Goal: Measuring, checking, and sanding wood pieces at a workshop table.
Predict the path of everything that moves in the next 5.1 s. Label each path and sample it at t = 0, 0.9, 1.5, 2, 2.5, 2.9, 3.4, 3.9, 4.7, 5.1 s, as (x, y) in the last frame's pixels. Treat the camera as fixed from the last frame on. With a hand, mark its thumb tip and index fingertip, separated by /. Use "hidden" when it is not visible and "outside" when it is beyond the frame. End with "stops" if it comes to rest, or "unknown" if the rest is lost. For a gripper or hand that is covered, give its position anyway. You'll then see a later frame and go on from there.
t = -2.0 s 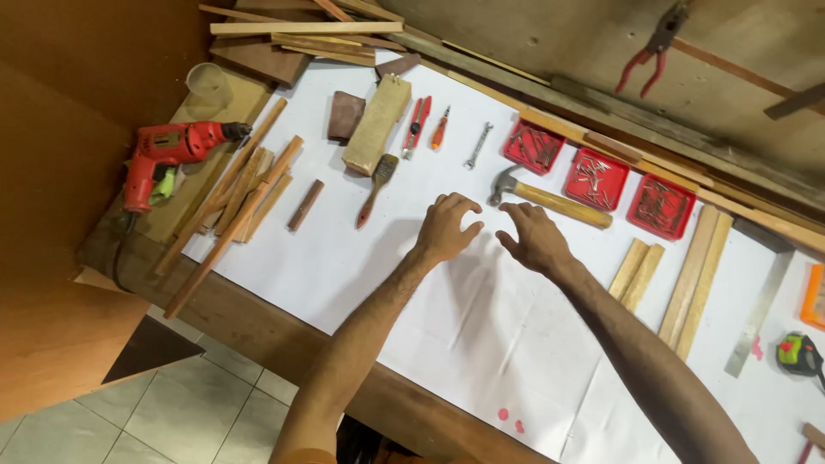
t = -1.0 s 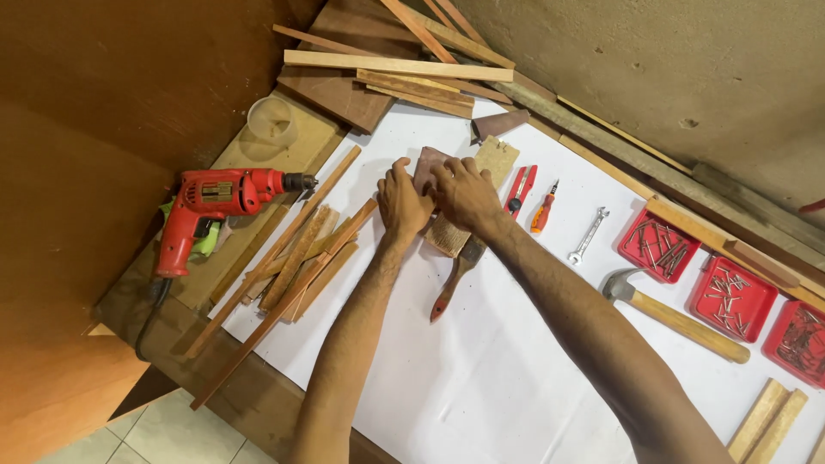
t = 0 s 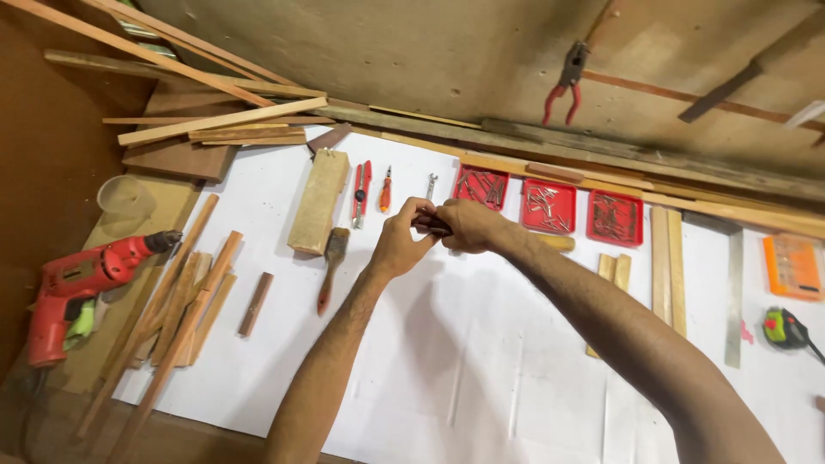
folded brown sandpaper: (433, 224) (618, 316) (623, 306) (626, 299) (630, 299) (601, 307) (568, 283) (560, 291) (567, 288) (574, 283)
short speckled wood strip: hidden hidden hidden hidden (600, 286) (571, 296) (552, 304) stops
left hand: (439, 234)/(433, 211) (625, 356)/(614, 322) (619, 336)/(616, 306) (613, 327)/(611, 303) (591, 298)/(592, 284) (548, 304)/(549, 298) (539, 316)/(529, 303) (540, 315)/(531, 304) (541, 318)/(532, 309) (541, 320)/(531, 311)
right hand: (448, 238)/(439, 227) (614, 330)/(617, 302) (623, 310)/(631, 291) (624, 311)/(639, 284) (633, 322)/(643, 286) (595, 328)/(609, 308) (559, 305)/(568, 282) (555, 317)/(561, 293) (562, 312)/(569, 291) (570, 307)/(579, 287)

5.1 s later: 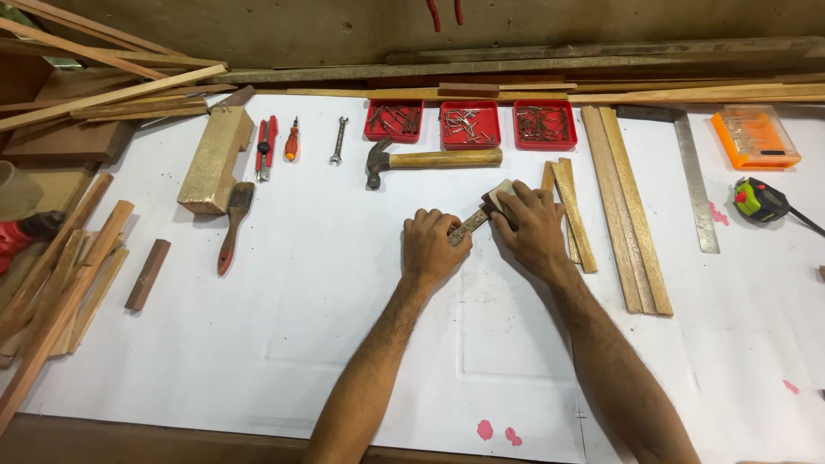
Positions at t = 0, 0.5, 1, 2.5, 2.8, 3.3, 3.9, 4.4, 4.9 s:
folded brown sandpaper: (499, 197) (507, 194) (495, 202) (512, 191) (506, 186) (533, 176) (557, 181) (601, 188) (598, 179)
short speckled wood strip: (480, 217) (479, 217) (479, 223) (485, 222) (481, 219) (500, 214) (527, 208) (566, 213) (556, 210)
left hand: (468, 238)/(457, 231) (468, 238)/(457, 231) (469, 242)/(458, 233) (470, 243)/(460, 235) (469, 237)/(460, 227) (481, 239)/(471, 228) (499, 235)/(501, 219) (546, 242)/(547, 210) (531, 220)/(549, 207)
right hand: (495, 219)/(501, 196) (501, 216)/(508, 192) (492, 225)/(495, 200) (508, 212)/(512, 190) (504, 212)/(506, 186) (525, 205)/(536, 176) (551, 211)/(561, 181) (585, 218)/(603, 187) (582, 205)/(602, 176)

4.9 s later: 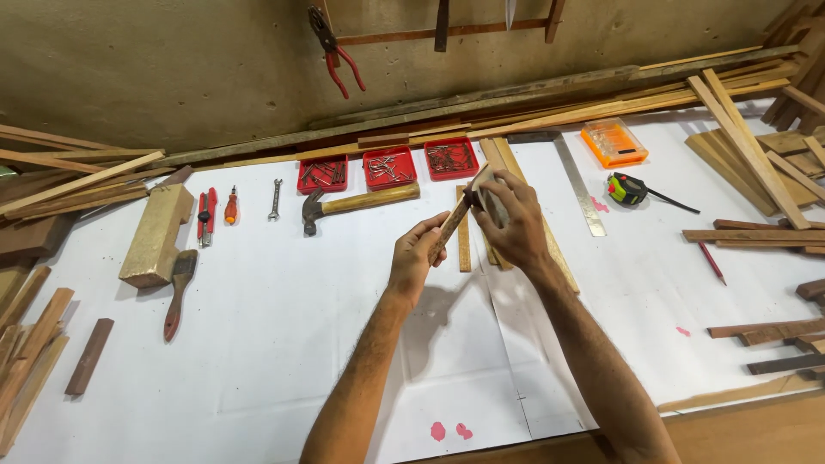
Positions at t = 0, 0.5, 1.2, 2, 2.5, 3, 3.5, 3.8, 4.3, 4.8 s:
folded brown sandpaper: (481, 188) (493, 193) (495, 192) (466, 210) (486, 197) (453, 212) (488, 199) (454, 215) (490, 200) (450, 221)
left hand: (437, 229)/(451, 217) (428, 233)/(442, 219) (420, 235)/(435, 223) (416, 231)/(430, 219) (420, 246)/(428, 226) (429, 246)/(434, 224) (419, 250)/(428, 228) (432, 248)/(438, 226) (420, 253)/(430, 231) (429, 247)/(435, 229)
right hand: (475, 210)/(483, 185) (480, 210)/(490, 182) (486, 213)/(493, 187) (463, 230)/(465, 204) (480, 217)/(488, 190) (452, 237)/(454, 210) (481, 218)/(488, 191) (457, 238)/(457, 211) (482, 218)/(489, 193) (450, 246)/(450, 220)

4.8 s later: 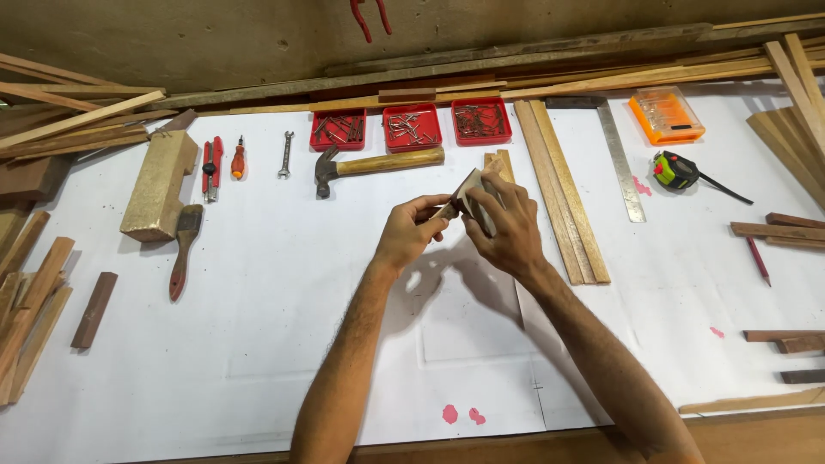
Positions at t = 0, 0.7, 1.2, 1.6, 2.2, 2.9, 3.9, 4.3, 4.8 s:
folded brown sandpaper: (470, 195) (471, 193) (508, 190) (496, 208) (472, 221) (444, 215) (450, 209) (446, 214) (441, 216)
short speckled wood strip: (462, 197) (454, 203) (456, 208) (439, 208) (398, 194) (376, 164) (385, 165) (379, 166) (369, 165)
left hand: (446, 221)/(453, 201) (432, 225)/(444, 204) (414, 233)/(430, 214) (398, 222)/(404, 196) (429, 204)/(426, 179) (405, 190)/(402, 174) (414, 196)/(414, 179) (407, 195)/(408, 180) (385, 184)/(389, 171)
right hand: (469, 222)/(471, 193) (471, 220)/(474, 191) (494, 196)/(503, 173) (493, 192)/(485, 187) (474, 199)/(459, 195) (433, 248)/(430, 214) (433, 242)/(434, 205) (432, 244)/(431, 210) (432, 249)/(429, 217)

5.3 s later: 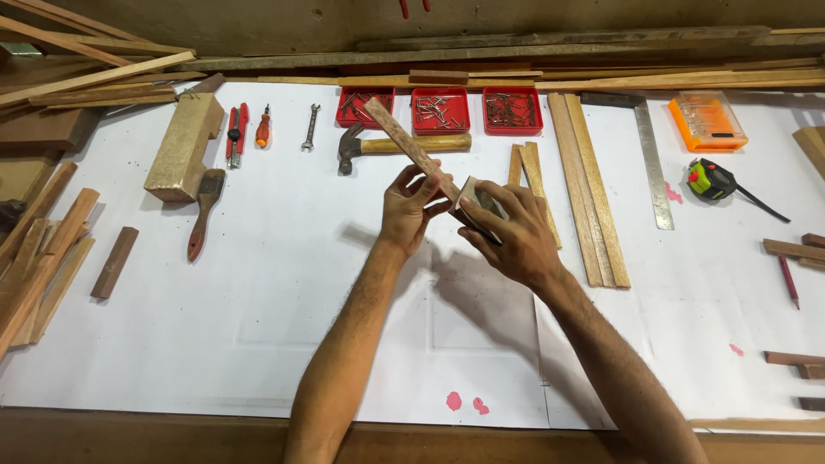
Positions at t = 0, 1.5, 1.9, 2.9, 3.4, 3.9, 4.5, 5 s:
folded brown sandpaper: (476, 206) (472, 212) (474, 216) (471, 206) (467, 208) (454, 217) (455, 223) (472, 205)
short speckled wood strip: (414, 151) (441, 146) (460, 160) (472, 188) (474, 191) (464, 177) (454, 170) (464, 184)
left hand: (435, 178)/(438, 165) (441, 182)/(453, 171) (449, 189)/(462, 187) (447, 193)/(458, 202) (446, 200)/(457, 211) (438, 195)/(452, 197) (433, 185)/(447, 193) (445, 193)/(456, 203)
right hand: (461, 237)/(463, 204) (463, 240)/(459, 214) (464, 243)/(462, 217) (464, 236)/(456, 212) (462, 237)/(450, 220) (450, 248)/(439, 227) (449, 252)/(438, 234) (463, 232)/(457, 209)

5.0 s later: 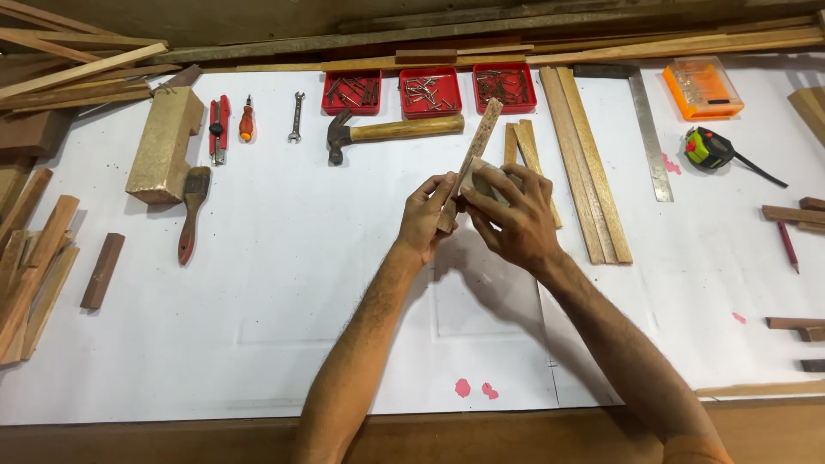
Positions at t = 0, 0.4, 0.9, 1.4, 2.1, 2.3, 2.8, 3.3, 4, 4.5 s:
folded brown sandpaper: (480, 184) (461, 203) (458, 202) (467, 186) (468, 189) (484, 174) (459, 195) (473, 182) (461, 185) (461, 182)
short speckled wood strip: (469, 164) (464, 155) (460, 159) (455, 172) (458, 195) (449, 213) (439, 211) (434, 219) (433, 230) (426, 232)
left hand: (450, 174)/(461, 184) (442, 172)/(453, 179) (440, 176)/(454, 182) (439, 183)/(450, 189) (438, 201)/(448, 211) (431, 215)/(441, 222) (418, 216)/(427, 223) (417, 219)/(429, 224) (427, 227)/(439, 215) (416, 231)/(430, 219)
right hand: (471, 213)/(464, 190) (457, 234)/(446, 216) (457, 235)/(447, 216) (461, 220)/(455, 197) (464, 220)/(457, 199) (480, 201)/(478, 183) (458, 228)/(455, 206) (470, 212)/(470, 187) (462, 215)/(452, 202) (459, 211)/(450, 198)

